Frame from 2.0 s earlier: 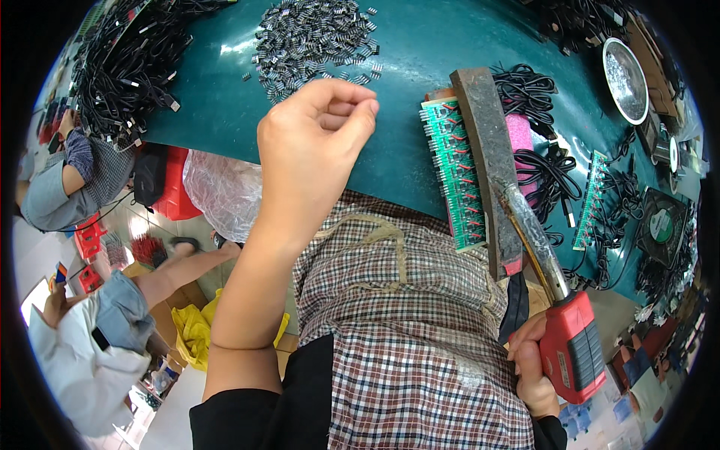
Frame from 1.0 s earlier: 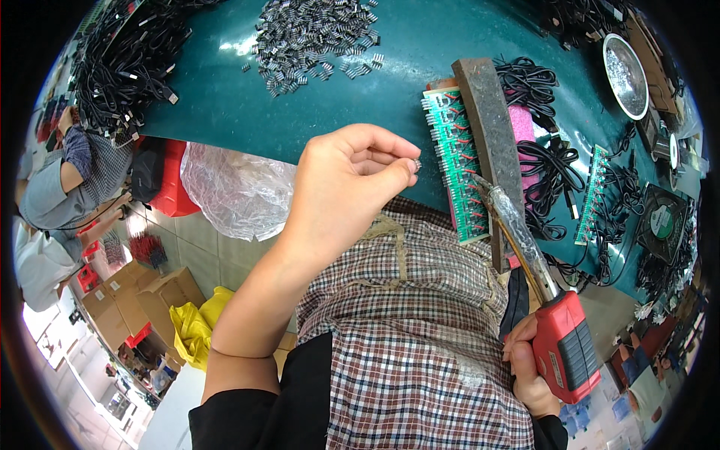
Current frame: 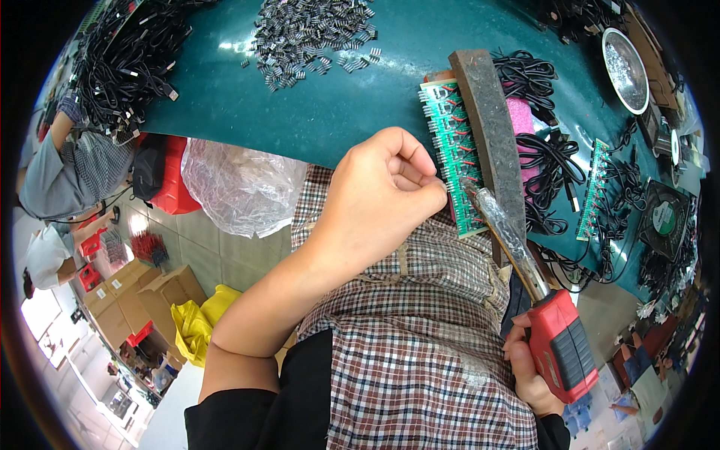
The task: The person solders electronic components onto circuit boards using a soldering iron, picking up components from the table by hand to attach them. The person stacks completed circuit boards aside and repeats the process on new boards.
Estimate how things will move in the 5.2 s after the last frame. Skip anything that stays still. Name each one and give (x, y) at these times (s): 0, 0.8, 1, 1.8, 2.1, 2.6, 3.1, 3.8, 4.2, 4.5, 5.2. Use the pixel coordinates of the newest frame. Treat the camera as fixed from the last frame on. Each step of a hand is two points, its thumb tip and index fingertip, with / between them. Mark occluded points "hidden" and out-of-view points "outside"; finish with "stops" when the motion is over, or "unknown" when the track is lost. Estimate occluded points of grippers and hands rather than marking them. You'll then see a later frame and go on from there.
red soldering gun: (551, 317) (542, 305) (542, 305) (540, 308) (545, 312) (545, 310) (538, 313) (598, 272) (645, 267) hidden (624, 115)
right hand: (500, 353)/(513, 333) (495, 347)/(505, 327) (494, 346)/(504, 329) (493, 349)/(505, 326) (494, 350)/(507, 328) (493, 351)/(505, 330) (492, 352)/(505, 332) (578, 308)/(561, 311) (627, 296)/(608, 300) (670, 294)/(672, 277) (615, 142)/(627, 130)

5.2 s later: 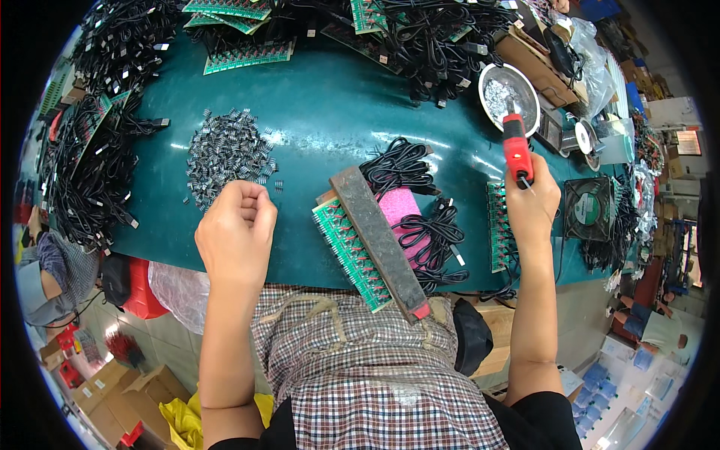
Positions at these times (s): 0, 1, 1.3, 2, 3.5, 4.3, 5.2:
red soldering gun: (515, 142) (565, 152) (565, 147) (579, 161) (498, 346) (482, 337) (483, 338)
small pin connector: hidden (297, 241) (300, 249) (307, 253) (359, 284) stops
left hand: (262, 197)/(257, 195) (289, 238)/(288, 233) (295, 246)/(294, 240) (302, 250)/(299, 244) (355, 287)/(338, 278) (355, 285)/(340, 276) unknown
right hand: (511, 171)/(521, 154) (554, 162)/(543, 154) (539, 161)/(540, 155) (563, 174)/(554, 163) (462, 386)/(466, 370) (453, 381)/(453, 367) (452, 381)/(453, 365)

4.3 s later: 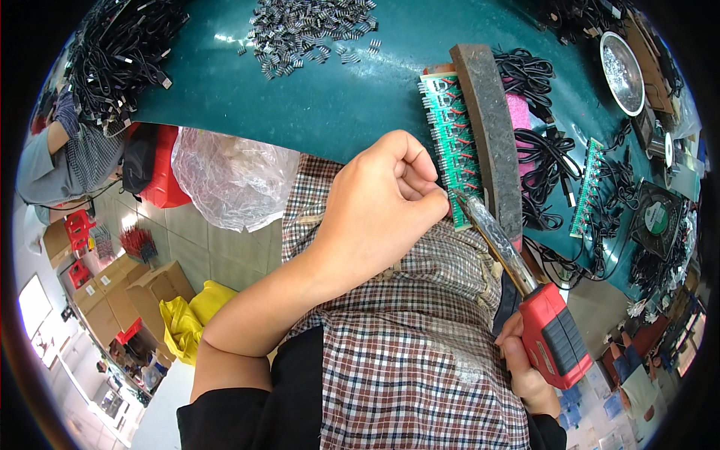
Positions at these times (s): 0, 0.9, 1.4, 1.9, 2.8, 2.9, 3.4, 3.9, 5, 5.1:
red soldering gun: (542, 307) (542, 309) (544, 312) (545, 310) (542, 316) (540, 316) (551, 321) stops

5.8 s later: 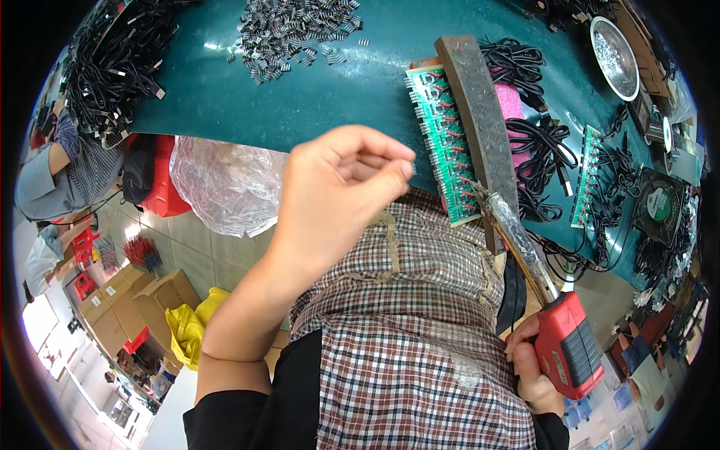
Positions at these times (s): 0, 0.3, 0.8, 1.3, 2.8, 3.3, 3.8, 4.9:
red soldering gun: (561, 317) (563, 318) (558, 320) (547, 312) (541, 317) (542, 319) (552, 321) (560, 318)
small pin connector: (412, 168) (440, 205) (441, 200) (442, 200) (442, 199) (442, 199) (442, 200) hidden
left hand: (405, 166)/(406, 159) (433, 207)/(429, 194) stops
right hand: (511, 347)/(513, 338) (510, 351)/(515, 338) (507, 352)/(515, 336) (502, 354)/(508, 335) (499, 356)/(506, 338) (499, 357)/(508, 339) (507, 354)/(514, 338) (505, 355)/(511, 344)

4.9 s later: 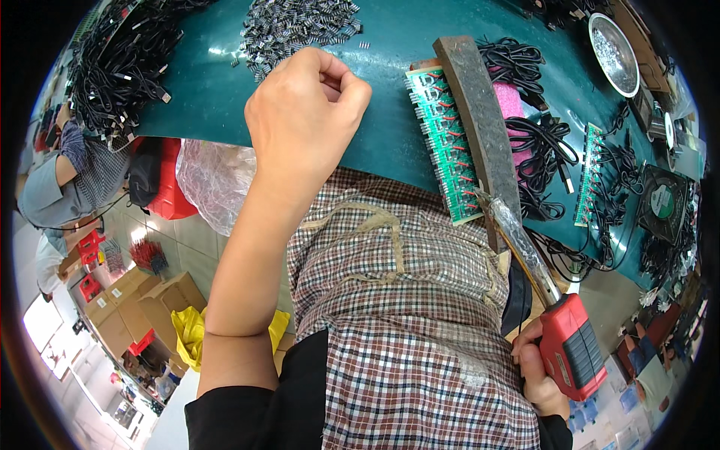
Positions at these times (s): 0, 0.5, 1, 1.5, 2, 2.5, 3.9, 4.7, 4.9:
red soldering gun: (565, 318) (565, 318) (563, 323) (559, 326) (549, 322) stops
small pin connector: hidden (370, 101) (438, 209) (445, 214) stops
left hand: (349, 82)/(338, 82) (367, 102)/(362, 95) (434, 211)/(435, 200) (441, 220)/(429, 206) stops

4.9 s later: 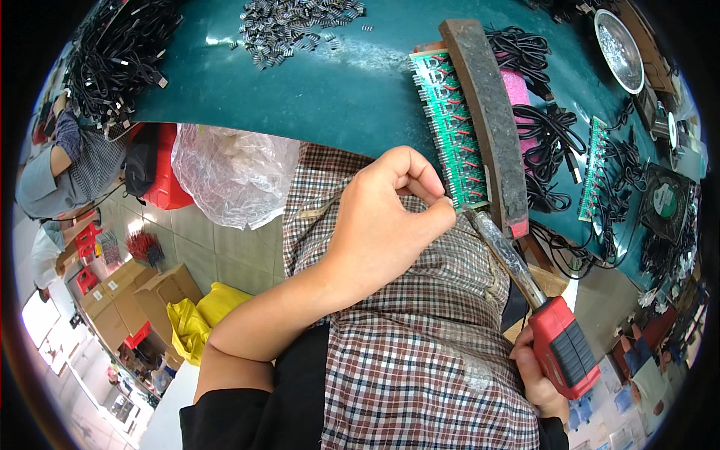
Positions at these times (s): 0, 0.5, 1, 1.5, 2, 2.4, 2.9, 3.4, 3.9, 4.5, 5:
red soldering gun: (552, 321) (558, 322) (591, 307) (481, 116) (674, 300) (671, 348) (668, 307) (672, 306) (677, 320) (658, 244) (529, 128)
dark metal weight bar: (491, 123) (491, 123) (491, 123) (461, 47) (649, 178) (670, 278) (655, 237) (656, 235) (662, 247) (586, 169) (488, 100)
green circuit board strip with cables: (452, 130) (452, 130) (452, 130) (427, 88) (547, 123) (623, 166) (610, 171) stops
left hand: (446, 205)/(431, 193) (446, 206)/(431, 193) (441, 195)/(426, 178) (433, 132)/(411, 114) (559, 136)/(532, 74) (631, 177)/(622, 134) unknown
right hand: (505, 359)/(518, 340) (507, 359)/(519, 341) (528, 332)/(535, 322) (489, 164)/(524, 123) (611, 237)/(661, 245) (658, 294)/(675, 315) (642, 259)/(664, 271) (640, 259)/(667, 270) (652, 267)/(677, 282) (563, 230)/(627, 207) (489, 162)/(549, 129)

